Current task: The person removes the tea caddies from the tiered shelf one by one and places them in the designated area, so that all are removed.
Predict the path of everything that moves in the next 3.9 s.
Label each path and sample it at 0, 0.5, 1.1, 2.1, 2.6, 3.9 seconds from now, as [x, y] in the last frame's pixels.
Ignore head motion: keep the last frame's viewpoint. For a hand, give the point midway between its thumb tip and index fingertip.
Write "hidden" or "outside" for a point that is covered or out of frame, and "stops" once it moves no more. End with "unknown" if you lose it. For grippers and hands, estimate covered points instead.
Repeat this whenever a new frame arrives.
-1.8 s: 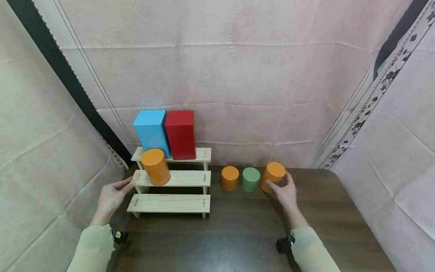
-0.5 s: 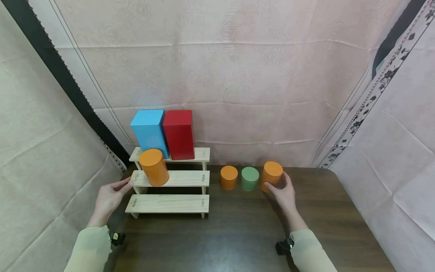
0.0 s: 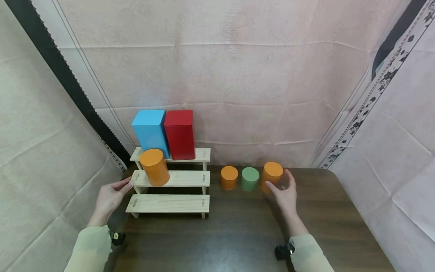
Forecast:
right hand: [275, 175] [276, 173] [263, 170] [223, 162] [211, 163] [163, 165]

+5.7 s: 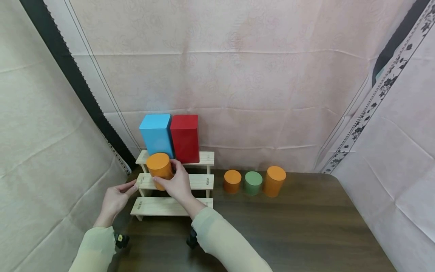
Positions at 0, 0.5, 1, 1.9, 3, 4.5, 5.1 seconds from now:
tall orange cylindrical tea caddy: [160, 171] [161, 172] [163, 174] [174, 175] [207, 172] [269, 182] [285, 187]
right hand: [159, 168] [160, 169] [162, 170] [174, 171] [207, 170] [269, 182] [287, 186]

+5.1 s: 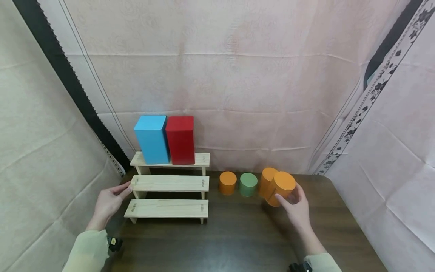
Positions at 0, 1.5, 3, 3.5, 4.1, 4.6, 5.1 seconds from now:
tall orange cylindrical tea caddy: [280, 188] [294, 184] [291, 182] [293, 183] stops
right hand: [282, 187] [296, 181] [293, 180] [295, 182] [296, 183] [300, 182] [307, 181]

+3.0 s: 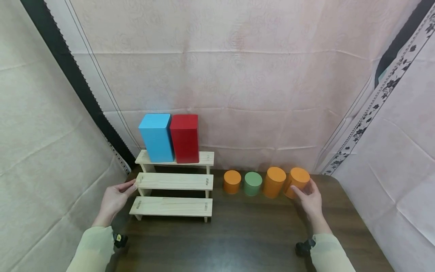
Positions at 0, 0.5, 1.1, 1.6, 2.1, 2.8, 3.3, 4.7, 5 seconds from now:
right hand: [299, 180] [301, 182] [302, 183] [306, 182] [313, 181] [311, 177] [275, 162] [197, 138] [194, 136]

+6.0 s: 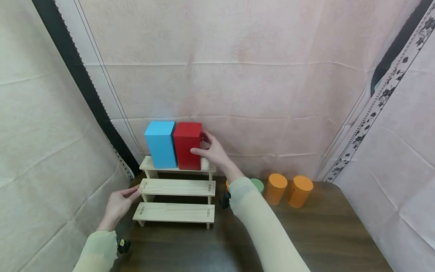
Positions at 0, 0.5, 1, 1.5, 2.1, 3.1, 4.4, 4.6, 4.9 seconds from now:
red rectangular tea caddy: [188, 146] [188, 146] [191, 147] [196, 150] [210, 160] [257, 201] [279, 213] stops
right hand: [194, 140] [195, 141] [197, 143] [202, 147] [219, 156] [265, 196] [288, 207] stops

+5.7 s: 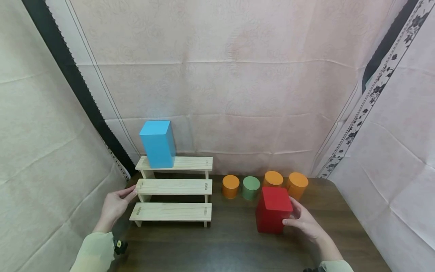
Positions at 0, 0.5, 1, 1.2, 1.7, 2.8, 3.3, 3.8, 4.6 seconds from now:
blue rectangular tea caddy: [158, 144] [158, 144] [158, 144] [158, 144] [158, 144] [157, 144] [157, 146] [166, 137] [265, 147]
right hand: [282, 206] [294, 185] [228, 164] [198, 156] [174, 141] [164, 138] [165, 140] [176, 132] [274, 147]

